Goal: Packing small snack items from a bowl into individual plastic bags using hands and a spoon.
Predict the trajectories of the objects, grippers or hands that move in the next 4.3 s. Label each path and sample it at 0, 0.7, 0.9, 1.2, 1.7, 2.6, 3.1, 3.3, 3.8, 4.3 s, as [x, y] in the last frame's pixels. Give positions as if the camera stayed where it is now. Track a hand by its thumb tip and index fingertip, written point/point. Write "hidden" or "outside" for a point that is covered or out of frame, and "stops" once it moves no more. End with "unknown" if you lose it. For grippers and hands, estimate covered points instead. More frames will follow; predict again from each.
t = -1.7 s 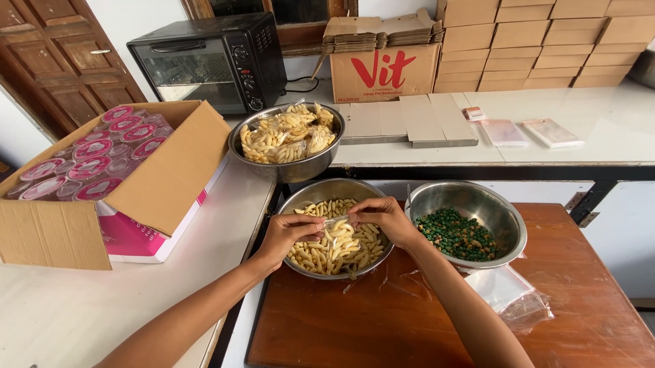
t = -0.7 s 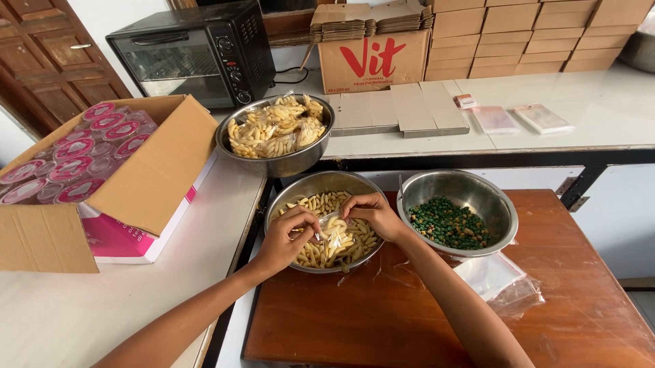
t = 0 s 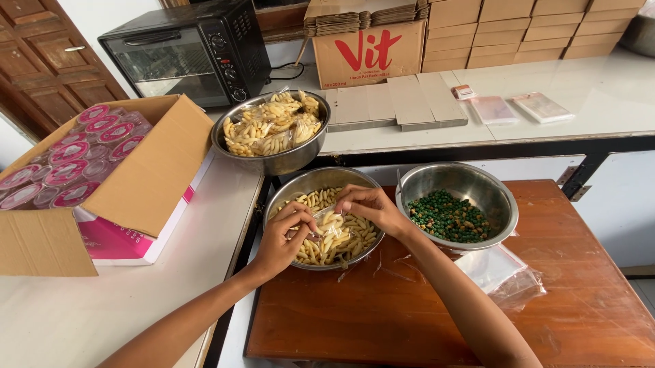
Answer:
clear plastic snack bag: [329, 228] [327, 217] [326, 219] [352, 131] [271, 123] hidden hidden hidden hidden hidden
clear plastic snack bag: hidden hidden hidden hidden hidden [494, 270] [496, 269] [519, 283] [390, 301] [289, 192]
left hand: [308, 222]/[314, 232] [315, 217]/[312, 212] [314, 214]/[311, 207] [295, 210]/[298, 193] [293, 216]/[300, 200] [302, 214]/[310, 209] [307, 219]/[313, 213] [308, 220]/[317, 216] [329, 248]/[344, 229] [292, 203]/[295, 200]
right hand: [343, 204]/[334, 211] [343, 205]/[334, 190] [334, 214]/[332, 207] [347, 148]/[358, 137] [273, 129]/[278, 113] [528, 289]/[513, 282] [523, 282]/[518, 278] [559, 280]/[561, 278] [382, 288]/[373, 282] [319, 211]/[325, 208]

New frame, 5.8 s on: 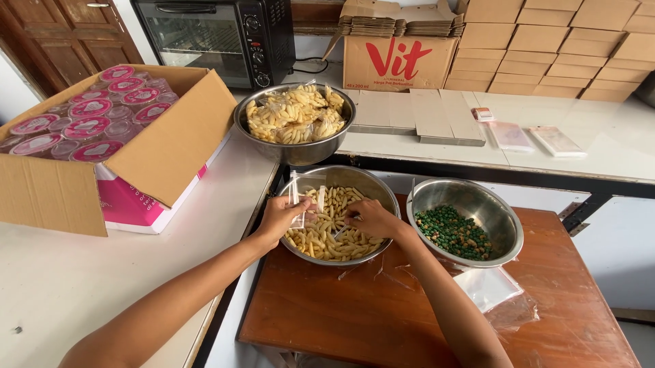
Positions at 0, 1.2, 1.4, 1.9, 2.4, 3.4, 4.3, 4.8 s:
clear plastic snack bag: [306, 200] [317, 214] [303, 206] [313, 209] [320, 221] [298, 195] [318, 221] [307, 200]
metal spoon: [343, 228] [356, 176] [372, 195] [358, 228] [373, 205] [340, 224] [350, 194] [376, 207]
left hand: [310, 201]/[312, 200] [328, 219]/[325, 215] [315, 203]/[310, 202] [325, 212]/[322, 214] [327, 232]/[319, 229] [314, 196]/[306, 194] [331, 229]/[330, 217] [323, 209]/[317, 190]
right hand: [344, 220]/[348, 223] [376, 170]/[374, 171] [388, 182]/[386, 184] [354, 223]/[357, 226] [383, 198]/[382, 200] [343, 217]/[345, 222] [366, 188]/[366, 189] [387, 192]/[386, 194]

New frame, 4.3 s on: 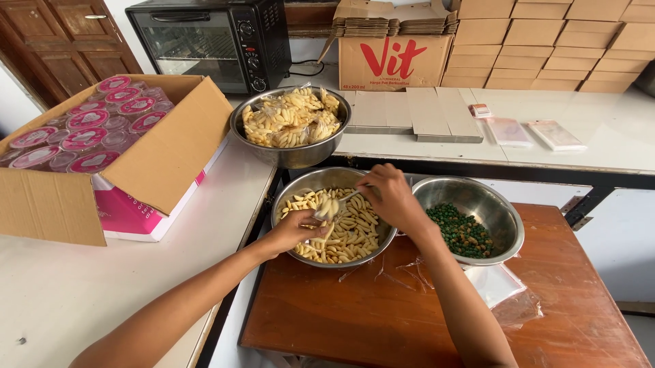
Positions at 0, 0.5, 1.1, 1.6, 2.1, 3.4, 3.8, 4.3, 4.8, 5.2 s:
clear plastic snack bag: [317, 223] [306, 202] [307, 210] [321, 221] [308, 205] [305, 206] [308, 209] [303, 209] [305, 212] [312, 226]
metal spoon: [348, 195] [376, 207] [356, 218] [338, 194] [349, 161] [360, 169] [360, 176] [357, 220] [349, 222] [366, 199]
left hand: [330, 231]/[329, 219] [321, 211]/[315, 192] [321, 220]/[316, 209] [330, 232]/[328, 215] [320, 210]/[316, 202] [320, 214]/[316, 199] [319, 204]/[317, 200] [321, 209]/[314, 206] [322, 216]/[313, 206] [325, 235]/[323, 222]
right hand: [364, 188]/[364, 189] [386, 191]/[385, 193] [361, 210]/[361, 211] [356, 184]/[357, 185] [375, 158]/[370, 157] [380, 159]/[379, 162] [379, 166]/[379, 168] [366, 205]/[367, 205] [355, 215]/[356, 214] [381, 190]/[376, 189]

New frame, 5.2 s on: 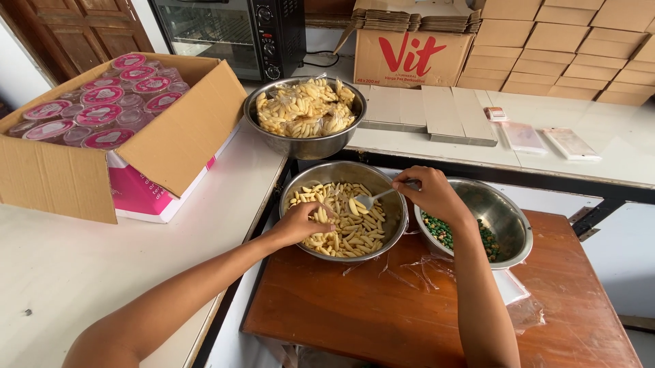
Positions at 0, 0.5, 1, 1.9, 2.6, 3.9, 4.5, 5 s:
clear plastic snack bag: [322, 219] [325, 213] [324, 213] [317, 199] [320, 201] [336, 208] [338, 208] [342, 210]
metal spoon: [379, 195] [362, 173] [360, 176] [378, 206] [369, 215] hidden hidden hidden
left hand: [335, 228]/[333, 215] [333, 225]/[330, 210] [339, 220]/[333, 207] [334, 201]/[329, 187] [330, 201]/[324, 192] [332, 198]/[334, 189] stops
right hand: [395, 188]/[390, 186] [382, 167]/[379, 170] [381, 169]/[379, 172] [393, 191]/[393, 195] [378, 208]/[373, 206] [348, 197]/[348, 195] [353, 195]/[352, 192] [357, 193]/[356, 192]

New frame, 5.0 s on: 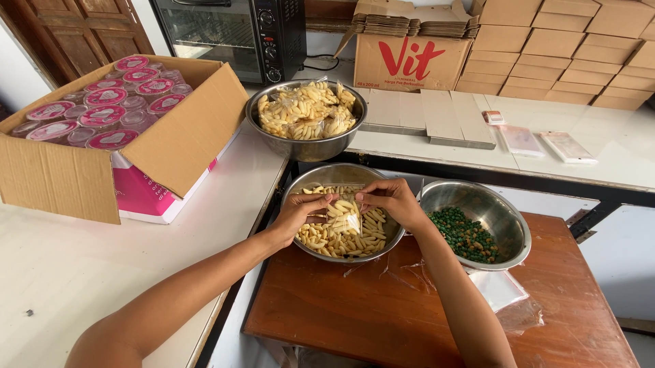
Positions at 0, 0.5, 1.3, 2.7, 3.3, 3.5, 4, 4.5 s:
clear plastic snack bag: [344, 213] [340, 211] [334, 228] [324, 221] [325, 221] stops
thin clear adhesive backing strip: hidden hidden hidden [398, 259] [397, 253] [388, 261] [401, 241] [413, 246]
left hand: [334, 196]/[336, 195] [331, 196]/[332, 191] [337, 209]/[343, 203] [330, 200]/[332, 192] [332, 202]/[334, 194] [332, 203]/[334, 195] stops
right hand: [358, 196]/[357, 194] [353, 199]/[355, 190] [341, 205]/[340, 208] [400, 255]/[402, 257] [403, 250]/[399, 243] [401, 257]/[396, 250] [410, 250]/[407, 237] [460, 242]/[441, 256]

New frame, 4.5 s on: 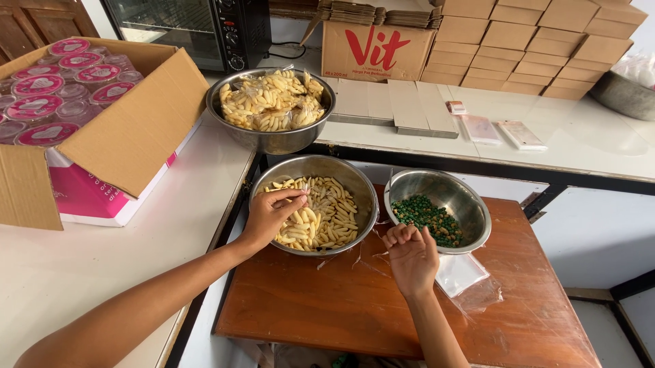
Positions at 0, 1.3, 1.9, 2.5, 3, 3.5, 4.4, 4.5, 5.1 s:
clear plastic snack bag: [301, 217] [302, 208] [339, 311] [337, 306] [341, 311] [344, 269] [305, 200] [306, 201] [314, 209]
thin clear adhesive backing strip: [384, 234] hidden hidden [360, 252] [379, 256] [375, 254] hidden hidden hidden
left hand: [308, 199]/[309, 192] [307, 194]/[309, 188] [356, 287]/[360, 285] [356, 288]/[361, 285] [357, 297]/[363, 296] [343, 254]/[350, 247] [295, 182]/[293, 173] [296, 186]/[295, 177] [301, 196]/[301, 190]
right hand: [427, 228]/[410, 242] [486, 215]/[477, 235] [432, 218]/[429, 252] [383, 241]/[369, 249] [393, 247]/[388, 245] [406, 263]/[375, 255] [318, 180]/[316, 180] [318, 181]/[317, 181] [324, 188]/[322, 184]

